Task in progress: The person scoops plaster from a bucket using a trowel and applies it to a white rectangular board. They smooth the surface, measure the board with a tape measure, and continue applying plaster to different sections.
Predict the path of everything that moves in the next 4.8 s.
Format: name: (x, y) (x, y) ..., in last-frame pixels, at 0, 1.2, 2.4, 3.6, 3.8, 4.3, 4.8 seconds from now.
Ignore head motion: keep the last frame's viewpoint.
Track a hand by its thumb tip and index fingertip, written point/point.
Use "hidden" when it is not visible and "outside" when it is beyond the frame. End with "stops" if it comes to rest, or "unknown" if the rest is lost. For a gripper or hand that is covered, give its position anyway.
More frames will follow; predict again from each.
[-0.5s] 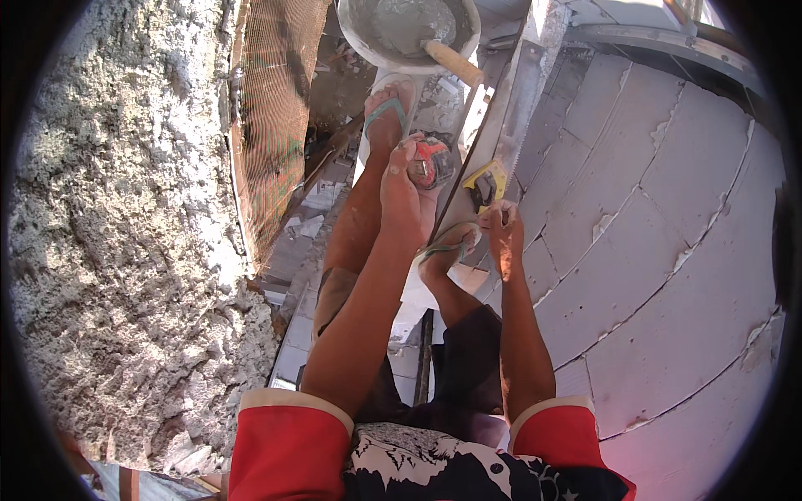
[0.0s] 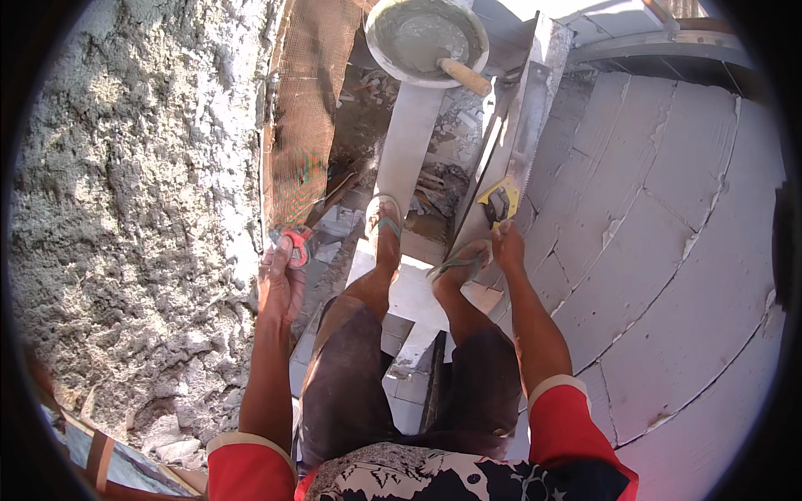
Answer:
red and black tape measure: (294, 247) (350, 248) (330, 273) (340, 235) (344, 239) stops
hand saw with yellow handle: (524, 140) (362, 227) (328, 249) (345, 254) (344, 261) (354, 256) (352, 249)
left hand: (288, 242)/(293, 229) (347, 253)/(347, 241) (325, 276)/(332, 272) (336, 240)/(347, 230) (337, 241)/(351, 234) (341, 240)/(351, 244) (341, 248)/(352, 246)
right hand: (493, 228)/(503, 222) (446, 283)/(437, 258) (343, 241)/(336, 232) (356, 249)/(343, 246) (360, 255)/(345, 256) (360, 260)/(345, 256) (403, 165)/(386, 144)

